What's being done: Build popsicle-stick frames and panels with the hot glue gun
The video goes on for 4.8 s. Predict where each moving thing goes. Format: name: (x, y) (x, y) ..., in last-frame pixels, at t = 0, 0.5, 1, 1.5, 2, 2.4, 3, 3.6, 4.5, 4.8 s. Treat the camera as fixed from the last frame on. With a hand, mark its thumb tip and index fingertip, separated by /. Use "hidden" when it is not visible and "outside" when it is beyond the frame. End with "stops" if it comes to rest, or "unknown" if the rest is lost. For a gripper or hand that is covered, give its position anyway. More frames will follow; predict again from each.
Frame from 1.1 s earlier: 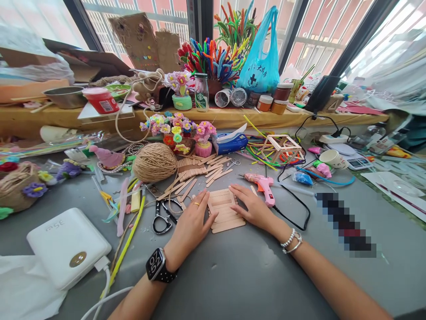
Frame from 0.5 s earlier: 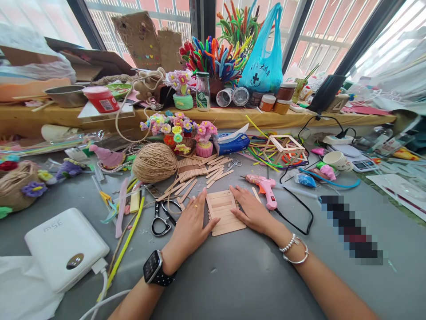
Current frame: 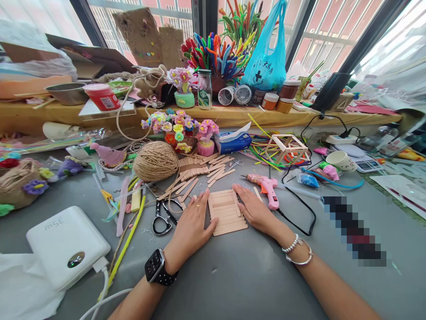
right hand: (238, 204)/(232, 186) (235, 209)/(233, 186) (238, 207)/(234, 186) (239, 205)/(233, 187) (239, 204)/(233, 187) (241, 204)/(234, 186) (242, 210)/(236, 190) (236, 208)/(233, 189) (233, 212)/(233, 189) (232, 214)/(231, 189)

